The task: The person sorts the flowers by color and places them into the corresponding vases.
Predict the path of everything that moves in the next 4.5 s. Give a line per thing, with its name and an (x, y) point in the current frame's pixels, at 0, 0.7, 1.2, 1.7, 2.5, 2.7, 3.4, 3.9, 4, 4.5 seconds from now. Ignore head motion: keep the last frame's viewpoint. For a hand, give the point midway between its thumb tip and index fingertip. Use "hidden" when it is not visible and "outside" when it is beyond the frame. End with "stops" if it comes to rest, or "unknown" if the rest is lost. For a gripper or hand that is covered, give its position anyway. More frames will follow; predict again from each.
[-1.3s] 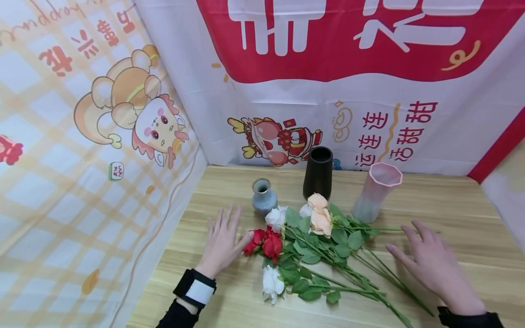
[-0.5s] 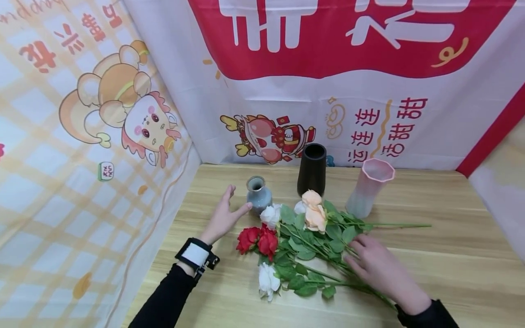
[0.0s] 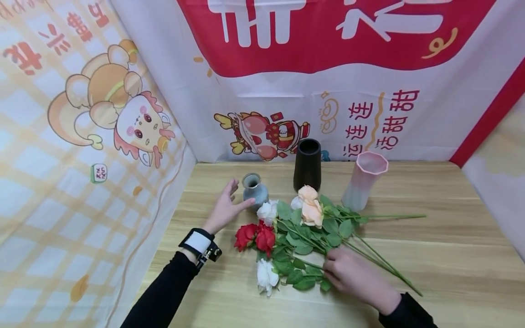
white rose: (267, 275) (267, 276) (268, 275) (270, 238) (320, 158) (342, 134) (360, 90) (334, 99) (329, 99) (335, 109)
left hand: (240, 188) (254, 190) stops
right hand: (321, 273) (320, 274) (323, 266) (325, 244) (333, 203) (332, 189) (318, 159) (284, 152) (282, 153) (278, 147)

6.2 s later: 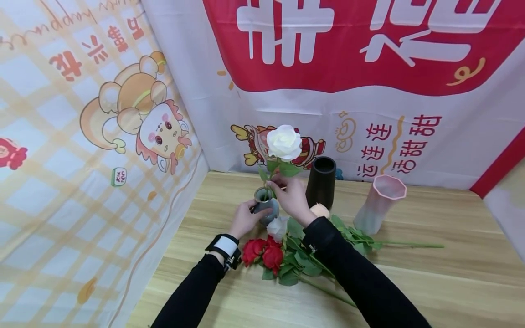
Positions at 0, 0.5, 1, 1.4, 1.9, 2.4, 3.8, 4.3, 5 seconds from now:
white rose: (284, 146) (277, 146) (271, 154) (279, 161) stops
white rose: (277, 229) (277, 229) (277, 229) (277, 229) (277, 229) (277, 229) (277, 229) (277, 227) (282, 213)
right hand: (264, 182) (262, 184) (261, 190) (278, 196) (301, 215) (328, 247) (331, 276) (333, 266) (343, 256)

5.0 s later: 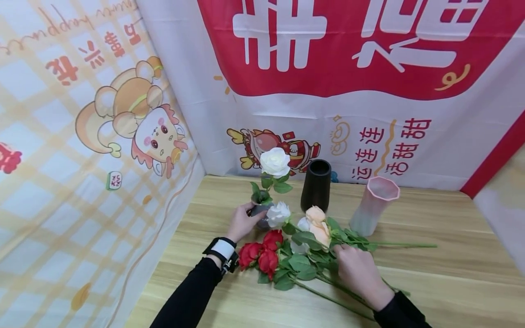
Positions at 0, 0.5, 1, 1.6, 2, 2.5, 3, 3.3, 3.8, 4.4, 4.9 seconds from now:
white rose: (278, 215) (286, 189) (313, 158) (366, 136) (400, 130) (381, 134) (395, 133) (398, 121) (394, 115) (442, 150) (416, 146)
right hand: (339, 257) (341, 234) (343, 221) (357, 212) (366, 210) (350, 216) (342, 210) (335, 205) (332, 193) (337, 180) (321, 174)

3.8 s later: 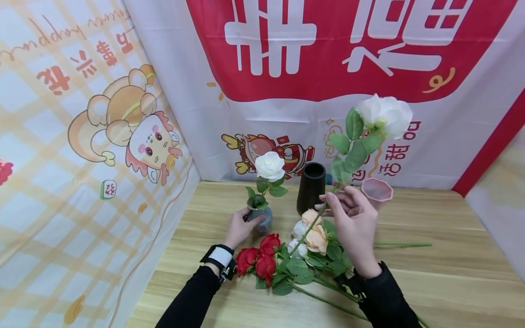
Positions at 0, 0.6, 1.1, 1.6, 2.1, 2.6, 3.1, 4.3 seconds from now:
white rose: (384, 118) (431, 150) (406, 147) (377, 140) (341, 147) (292, 177) (257, 187) (226, 188)
right hand: (326, 195) (331, 182) (315, 177) (297, 177) (279, 184) (260, 193) (258, 200) (308, 214)

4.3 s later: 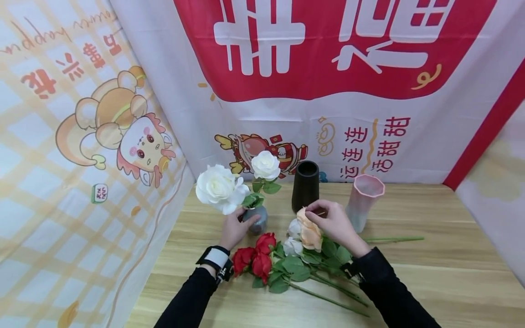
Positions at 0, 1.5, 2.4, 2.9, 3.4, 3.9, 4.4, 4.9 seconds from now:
white rose: (293, 247) (293, 247) (293, 246) (293, 240) (300, 226) (315, 205) (329, 193) (341, 187)
right hand: (301, 212) (318, 263) (323, 265) (317, 259) (322, 246) (336, 233) (342, 224) (345, 220)

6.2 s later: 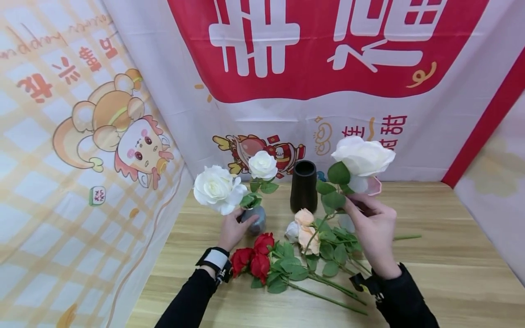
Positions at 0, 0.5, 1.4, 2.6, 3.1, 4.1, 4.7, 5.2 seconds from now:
white rose: (362, 159) (368, 143) (338, 156) (271, 185) (246, 201) (231, 189) (236, 185) (236, 185)
right hand: (339, 197) (326, 178) (298, 176) (262, 192) (251, 206) (243, 209) (282, 223) (340, 228)

